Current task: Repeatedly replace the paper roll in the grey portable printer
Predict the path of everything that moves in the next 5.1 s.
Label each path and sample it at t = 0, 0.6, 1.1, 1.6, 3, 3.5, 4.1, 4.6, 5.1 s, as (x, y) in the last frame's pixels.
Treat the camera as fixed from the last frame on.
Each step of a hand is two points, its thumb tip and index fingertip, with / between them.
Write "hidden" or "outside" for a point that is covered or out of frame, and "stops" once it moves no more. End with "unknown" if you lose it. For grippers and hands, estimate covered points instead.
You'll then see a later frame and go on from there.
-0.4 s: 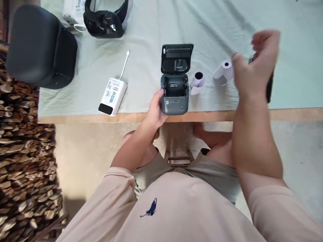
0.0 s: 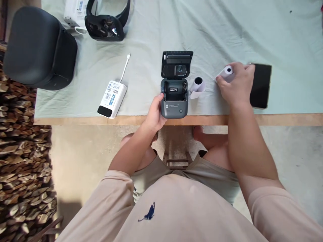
thick paper roll with narrow core: (225, 74) (247, 60) (197, 77) (178, 92) (175, 98) (173, 103) hidden hidden hidden
left hand: (163, 90)/(171, 95) (164, 90)/(171, 95) (162, 89)/(171, 90) (167, 92)/(171, 95) (177, 109)/(170, 97) (177, 108)/(170, 95) (164, 90)/(170, 91) (159, 88)/(171, 89) (160, 90)/(170, 89)
right hand: (212, 78)/(223, 70) (241, 60)/(245, 51) (195, 93)/(199, 55) (178, 97)/(177, 92) unknown

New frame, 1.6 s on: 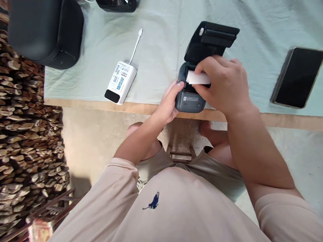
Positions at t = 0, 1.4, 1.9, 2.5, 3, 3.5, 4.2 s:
thick paper roll with narrow core: (198, 78) (195, 85) (192, 90) hidden hidden hidden (195, 83)
left hand: (183, 78)/(187, 82) (193, 99)/(186, 84) (193, 97)/(186, 82) (180, 74)/(186, 78) (174, 72)/(187, 74) (174, 75)/(186, 75) (176, 74)/(186, 72)

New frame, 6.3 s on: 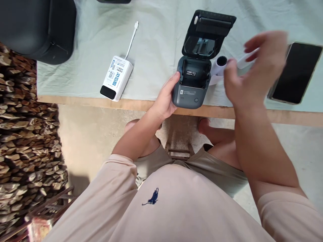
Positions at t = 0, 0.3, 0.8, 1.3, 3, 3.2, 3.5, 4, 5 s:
thin paper roll with wide black core: (219, 67) (220, 66) (232, 54) (245, 46) (193, 79) (194, 81) (195, 81) hidden hidden
left hand: (174, 71)/(187, 64) (174, 72)/(188, 65) (173, 71)/(186, 65) (174, 70)/(183, 63) (190, 87)/(185, 78) (191, 95)/(185, 78) (191, 95)/(185, 77) (193, 92)/(185, 74) (174, 72)/(187, 72)
right hand: (226, 71)/(235, 53) (214, 73)/(222, 59) (225, 66)/(243, 38) (240, 47)/(254, 25) (215, 59)/(216, 60) unknown

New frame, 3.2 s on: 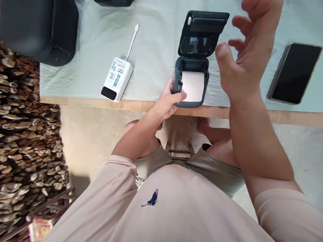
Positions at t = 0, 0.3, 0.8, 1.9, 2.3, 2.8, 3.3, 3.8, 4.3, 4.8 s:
thin paper roll with wide black core: (193, 81) (193, 81) hidden hidden hidden (193, 76) (194, 81) (247, 48) (228, 67) (222, 73)
left hand: (190, 96)/(184, 78) (190, 96)/(185, 78) (192, 93)/(184, 75) (174, 73)/(186, 73) (173, 74)/(179, 82) (178, 75)/(184, 79) (183, 78)/(186, 78) (179, 74)/(184, 81) (173, 74)/(185, 81) (172, 74)/(186, 76)

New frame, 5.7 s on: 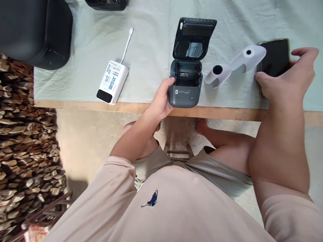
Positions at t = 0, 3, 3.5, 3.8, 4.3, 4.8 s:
thick paper roll with narrow core: (245, 58) (245, 58) (246, 55) (251, 53) (291, 23) (191, 75)
left hand: (171, 76)/(183, 77) (171, 75)/(181, 81) (170, 75)/(182, 81) (173, 77)/(180, 82) stops
right hand: (252, 86)/(287, 57) (254, 81)/(295, 49) (233, 68)/(249, 43) (243, 60)/(263, 29) (288, 32)/outside (192, 84)/(187, 77)

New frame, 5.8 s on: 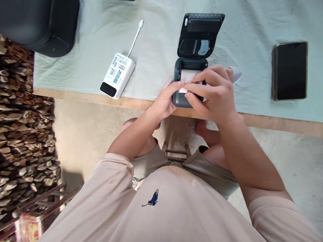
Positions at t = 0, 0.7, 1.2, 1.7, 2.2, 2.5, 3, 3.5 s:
thick paper roll with narrow core: (190, 77) (191, 80) (194, 84) hidden hidden hidden hidden hidden
left hand: (185, 76)/(184, 82) (187, 83)/(185, 80) (191, 91)/(186, 83) (191, 89)/(185, 81) (187, 81)/(187, 82) (184, 74)/(189, 79) (175, 72)/(183, 79) (168, 72)/(183, 74)
right hand: (185, 91)/(181, 91) (199, 87)/(197, 92) (220, 49)/(217, 29) (202, 84)/(191, 86) (191, 85)/(200, 57) (191, 85)/(199, 60) (203, 75)/(199, 56) (187, 87)/(201, 43)

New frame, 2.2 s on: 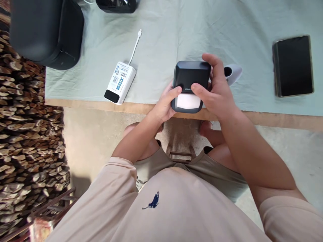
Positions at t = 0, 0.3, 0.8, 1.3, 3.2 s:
left hand: (186, 83)/(186, 84) (183, 77)/(188, 81) (174, 75)/(183, 82) (168, 75)/(183, 76) (179, 77)/(187, 81)
right hand: (191, 87)/(198, 59) (191, 87)/(198, 62) (202, 76)/(198, 58) (187, 89)/(198, 46) (249, 62)/(268, 45)

